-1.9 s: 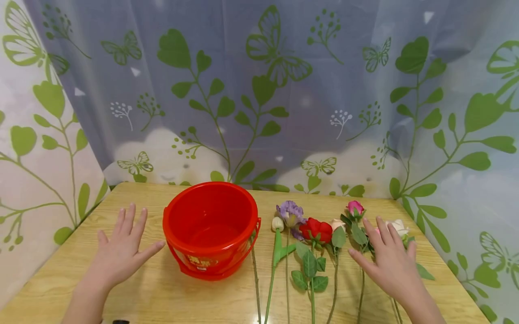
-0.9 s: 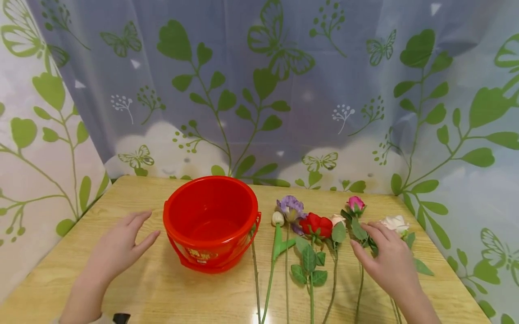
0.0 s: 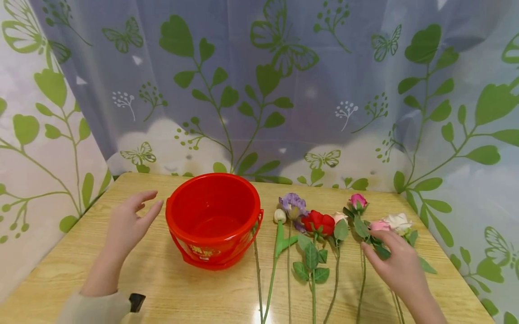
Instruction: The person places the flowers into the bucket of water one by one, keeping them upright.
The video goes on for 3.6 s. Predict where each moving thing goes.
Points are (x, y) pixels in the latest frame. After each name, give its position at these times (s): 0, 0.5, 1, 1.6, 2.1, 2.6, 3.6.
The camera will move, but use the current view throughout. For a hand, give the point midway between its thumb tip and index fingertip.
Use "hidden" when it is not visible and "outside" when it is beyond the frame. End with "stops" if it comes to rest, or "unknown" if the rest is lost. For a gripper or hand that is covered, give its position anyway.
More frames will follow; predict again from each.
left hand: (165, 197) (179, 186) (184, 184) stops
right hand: (360, 235) (370, 239) (383, 244) (394, 249) (401, 251) (405, 255) (403, 267)

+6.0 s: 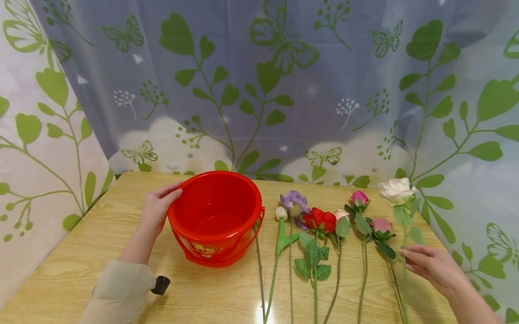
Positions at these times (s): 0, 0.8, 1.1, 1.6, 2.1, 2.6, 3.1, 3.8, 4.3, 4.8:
white rose with green stem: (397, 190) (373, 175) (367, 168) (363, 160) (360, 149) (360, 139) (361, 130) (365, 118) (368, 107) (378, 84)
right hand: (396, 246) (368, 233) (362, 228) (353, 222) (346, 212) (339, 203) (336, 194) (333, 186) (331, 175) (329, 156)

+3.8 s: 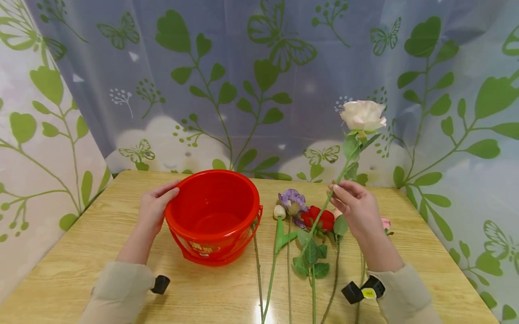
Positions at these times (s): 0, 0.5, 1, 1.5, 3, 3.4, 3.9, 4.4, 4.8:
white rose with green stem: (363, 116) (366, 105) (376, 82) (374, 71) (294, 88) (267, 101) (249, 111) (229, 119) (224, 123)
right hand: (331, 184) (328, 174) (327, 155) (318, 143) (264, 163) (250, 173) (240, 182) (232, 189) (229, 192)

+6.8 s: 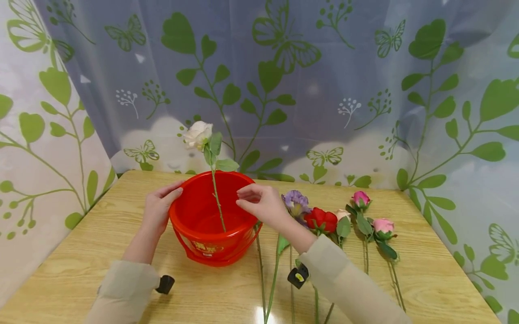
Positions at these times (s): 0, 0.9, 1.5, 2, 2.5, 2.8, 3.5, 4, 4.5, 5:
right hand: (238, 197) (264, 201) (284, 211) (308, 221) (328, 226) (340, 228) (372, 235) (388, 240) (388, 247) (389, 257)

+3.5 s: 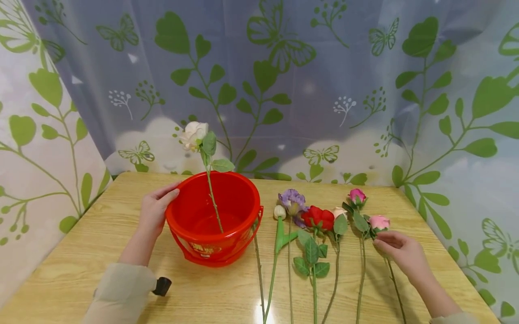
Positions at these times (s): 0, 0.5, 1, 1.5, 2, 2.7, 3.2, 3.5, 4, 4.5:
light pink rose with green stem: (379, 222) (379, 222) (379, 222) (379, 222) (379, 222) (382, 224) (382, 224) (382, 223) (384, 220) (384, 206)
right hand: (369, 233) (384, 237) (384, 244) (385, 253) (386, 258) (385, 264) (384, 266) (384, 266) (385, 264) (382, 255)

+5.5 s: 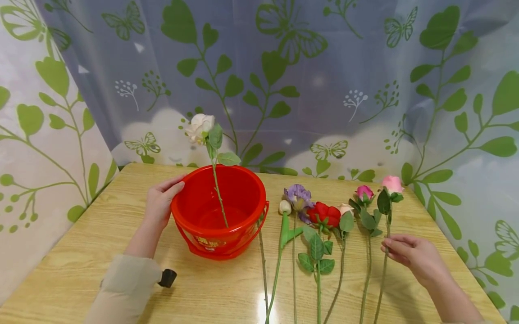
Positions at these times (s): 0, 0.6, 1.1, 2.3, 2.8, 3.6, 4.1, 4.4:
light pink rose with green stem: (392, 185) (381, 172) (368, 160) (362, 132) (366, 123) (372, 103) (359, 102) (334, 103)
right hand: (377, 235) (363, 224) (348, 213) (332, 187) (331, 177) (325, 153) (306, 152) (289, 156)

